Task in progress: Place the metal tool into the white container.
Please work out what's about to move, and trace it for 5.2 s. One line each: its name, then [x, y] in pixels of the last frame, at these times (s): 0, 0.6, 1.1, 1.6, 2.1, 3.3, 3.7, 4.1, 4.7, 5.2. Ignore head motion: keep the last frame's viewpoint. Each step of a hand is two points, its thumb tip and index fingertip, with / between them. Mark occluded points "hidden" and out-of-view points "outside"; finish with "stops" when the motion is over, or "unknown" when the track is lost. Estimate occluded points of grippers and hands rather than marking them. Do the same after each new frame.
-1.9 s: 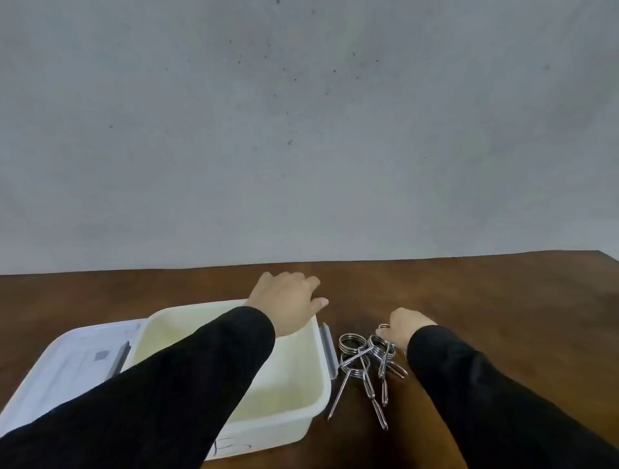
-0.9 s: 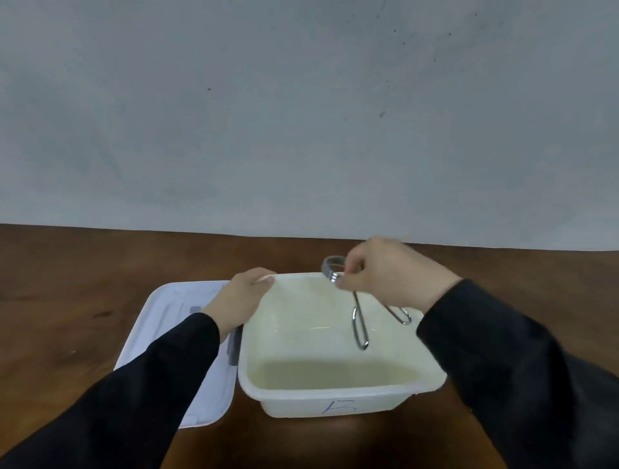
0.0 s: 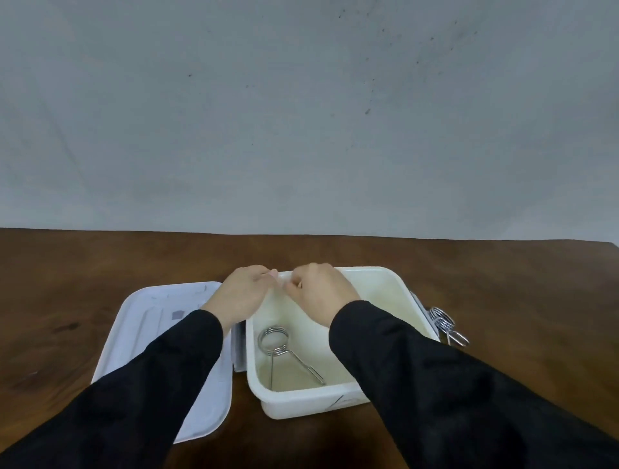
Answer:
metal spring clip: [446, 325] [439, 324] [432, 315] [379, 256] [281, 347] stops
metal spring clip: [433, 327] [433, 327] [433, 327] [433, 327] [433, 327] [433, 327] [423, 321] [418, 312] [370, 314] [345, 345]
left hand: [273, 269]/[273, 287] [287, 264]/[269, 286] [283, 267]/[263, 287] [280, 268]/[264, 293] [280, 269]/[258, 288] [281, 267]/[273, 288] [278, 267]/[272, 289] [280, 267]/[272, 291] [280, 268]/[264, 294] [278, 269]/[264, 293]
right hand: [280, 280]/[297, 297] [426, 312]/[445, 323] [423, 305]/[431, 318] [359, 242]/[376, 254] [272, 335]/[277, 332] [432, 292]/[430, 290] [415, 327]/[412, 309] [414, 312]/[413, 314] [358, 306]/[369, 312] [344, 333]/[347, 327]

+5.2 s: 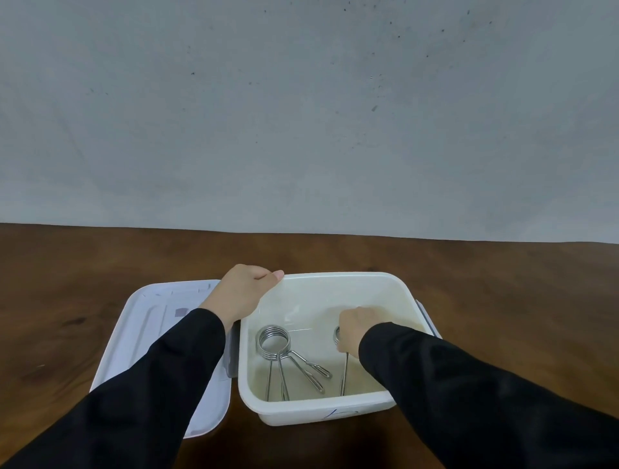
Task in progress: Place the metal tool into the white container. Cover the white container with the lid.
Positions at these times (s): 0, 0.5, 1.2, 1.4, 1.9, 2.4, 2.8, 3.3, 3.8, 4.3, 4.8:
metal spring clip: [445, 357] [445, 357] [445, 315] [469, 248] [354, 342] [349, 341] [349, 340] [349, 340] [349, 340] hidden hidden
pale lavender plastic lid: [166, 350] [166, 350] [166, 350] [166, 350] [166, 350] [166, 350] [166, 350] [169, 355] [183, 279] [344, 299] [330, 325]
left hand: [279, 270]/[264, 293] [281, 268]/[268, 296] [281, 268]/[272, 291] [282, 268]/[279, 291] [280, 271]/[260, 290] [280, 269]/[263, 292] [241, 253]/[252, 267] [211, 446]/[202, 447] [88, 347]/[115, 334] [251, 272]/[247, 248] [263, 309]/[253, 287]
right hand: [346, 336]/[350, 330] [435, 273]/[435, 279] [432, 309]/[438, 294] [441, 242]/[444, 225] [346, 338]/[355, 332] [337, 339]/[350, 329] [347, 281]/[376, 301] [286, 376]/[311, 388] [305, 345]/[296, 324] [442, 280]/[434, 262] [415, 303]/[407, 301]

